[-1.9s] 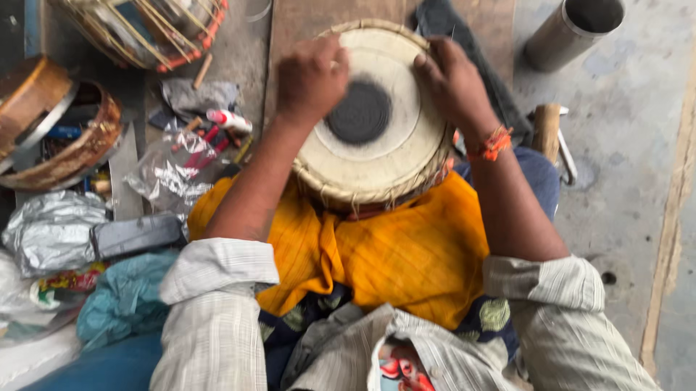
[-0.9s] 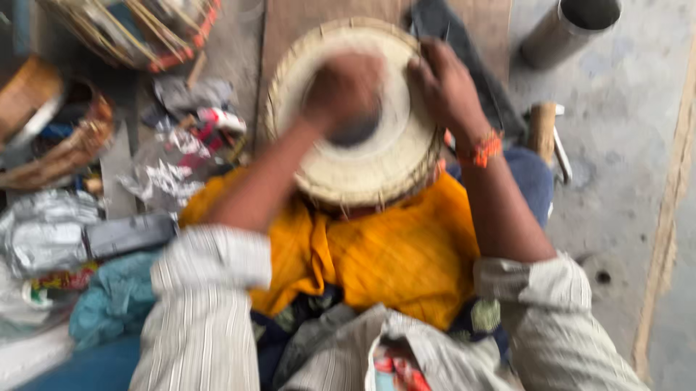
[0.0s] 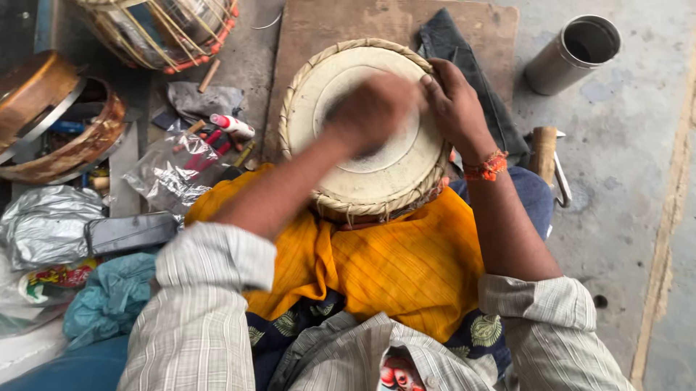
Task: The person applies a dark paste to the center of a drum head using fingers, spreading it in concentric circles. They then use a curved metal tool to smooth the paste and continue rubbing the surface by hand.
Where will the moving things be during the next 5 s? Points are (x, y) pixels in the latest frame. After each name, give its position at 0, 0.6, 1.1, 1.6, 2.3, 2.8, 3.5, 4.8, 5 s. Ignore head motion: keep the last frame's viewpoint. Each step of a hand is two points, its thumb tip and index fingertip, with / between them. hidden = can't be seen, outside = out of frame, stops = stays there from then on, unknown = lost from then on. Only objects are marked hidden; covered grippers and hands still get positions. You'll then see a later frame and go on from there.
left hand: (404, 95)/(396, 99) (405, 61)/(394, 62) (435, 122)/(421, 122) (412, 82)/(403, 83) (420, 115)/(407, 119) (409, 79)/(396, 87) (378, 90)/(365, 98) (365, 98)/(365, 96) (392, 144)/(393, 141)

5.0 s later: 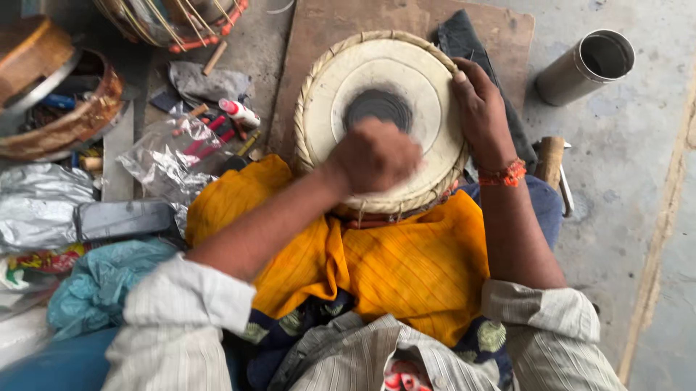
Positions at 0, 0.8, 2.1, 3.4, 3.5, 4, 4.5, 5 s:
tabla drum with black center patch: (381, 124) (380, 121) (376, 123) (382, 130) (383, 131) (407, 142) (403, 148) (410, 145)
left hand: (406, 144)/(407, 140) (395, 111)/(395, 109) (429, 132)/(429, 128) (355, 49)/(344, 24) (352, 54)/(346, 38) (382, 64)/(380, 52) (377, 67)/(376, 55) (373, 69)/(375, 60)
right hand: (459, 75)/(452, 65) (458, 74)/(451, 63) (458, 75)/(452, 67) (377, 117)/(394, 105) (365, 124)/(380, 120) (394, 101)/(399, 101) (382, 131)/(390, 131) (374, 156)/(385, 155)

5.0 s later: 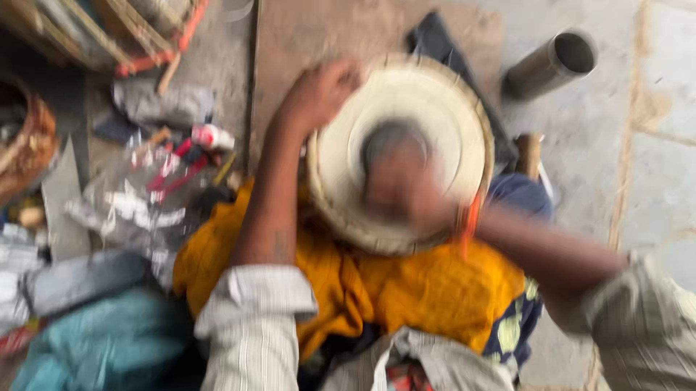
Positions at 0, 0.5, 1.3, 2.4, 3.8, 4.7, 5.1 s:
tabla drum with black center patch: (400, 154) (384, 154) (373, 152) (387, 151) (393, 149) (398, 151) (399, 152)
left hand: (357, 79)/(354, 67) (352, 77)/(347, 66) (339, 74)/(333, 61) (352, 75)/(345, 58) (357, 72)/(349, 55) (356, 72)/(352, 60) (358, 72)/(351, 61)
right hand: (371, 173)/(382, 171) (386, 111)/(398, 118) (370, 115)/(381, 116) (386, 116)/(393, 122) (391, 103)/(399, 112) (354, 186)/(360, 180) (363, 188)/(372, 183)

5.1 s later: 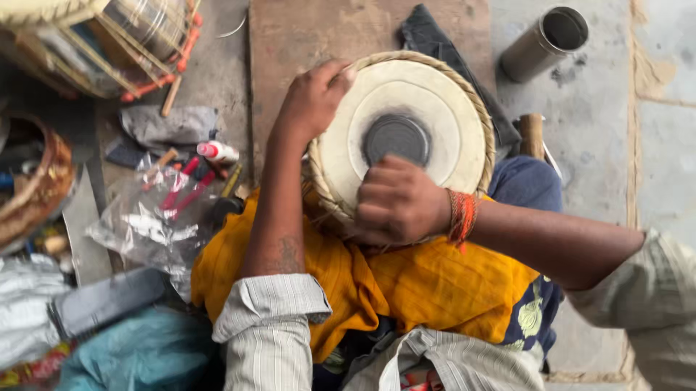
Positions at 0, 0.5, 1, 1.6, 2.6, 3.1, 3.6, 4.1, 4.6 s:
tabla drum with black center patch: (400, 148) (399, 145) (397, 146) (401, 145) (406, 144) (383, 148) (381, 148) (393, 145) (390, 145)
left hand: (351, 74)/(344, 65) (351, 74)/(342, 62) (344, 77)/(342, 66) (341, 70)/(340, 69) (347, 70)/(342, 70) (333, 76)/(329, 66) (332, 76)/(328, 67) (340, 72)/(333, 63) (338, 73)/(332, 61)
right hand: (367, 185)/(375, 180) (359, 104)/(371, 96) (340, 126)/(351, 114) (329, 120)/(345, 110) (353, 189)/(375, 176) (375, 130)/(385, 125) (366, 151)/(380, 146) (373, 164)/(383, 158) (383, 105)/(392, 104)

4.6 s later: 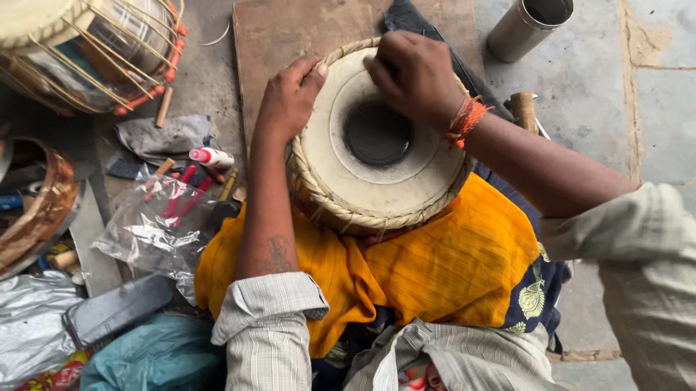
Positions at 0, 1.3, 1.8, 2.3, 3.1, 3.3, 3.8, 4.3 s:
tabla drum with black center patch: (382, 136) (390, 137) (391, 134) (387, 136) (394, 134) stops
left hand: (323, 69)/(317, 58) (331, 69)/(325, 58) (332, 70)/(325, 60) (328, 69)/(322, 60) (333, 70)/(328, 59) (326, 79)/(327, 57) (325, 63)/(327, 60) (332, 66)/(329, 70)
right hand: (369, 96)/(379, 95) (346, 169)/(357, 163) (351, 106)/(358, 102) (342, 84)/(354, 79) (340, 87)/(351, 85) (335, 120)/(336, 112) (314, 90)/(324, 83) (339, 199)/(351, 183)

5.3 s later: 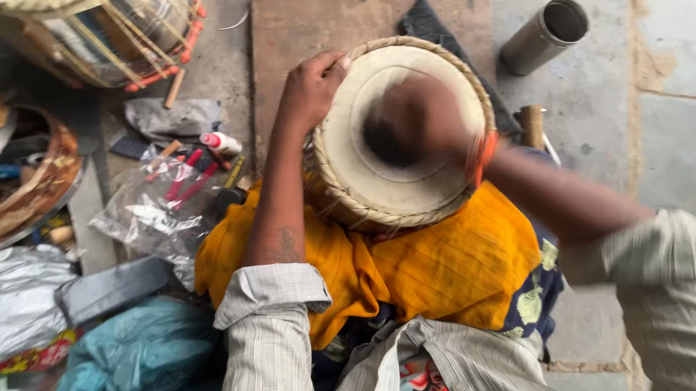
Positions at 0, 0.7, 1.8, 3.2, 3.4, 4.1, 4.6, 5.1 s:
tabla drum with black center patch: (401, 133) (397, 133) (402, 134) (408, 129) (404, 133) (384, 139) (354, 148) (323, 146)
smooth black polishing stone: hidden hidden hidden hidden hidden hidden (559, 146) (554, 165)
left hand: (349, 62)/(343, 53) (343, 63)/(338, 56) (347, 62)/(342, 52) (351, 60)/(345, 52) (344, 64)/(342, 55) (322, 67)/(321, 62) (292, 73)/(295, 71) (264, 72)/(266, 71)
right hand: (388, 95)/(402, 102) (402, 71)/(418, 77) (386, 63)/(396, 65) (366, 152)/(366, 143) (365, 93)/(366, 80) (381, 37)/(388, 37) (566, 114)/(559, 112) (545, 162)/(565, 150)

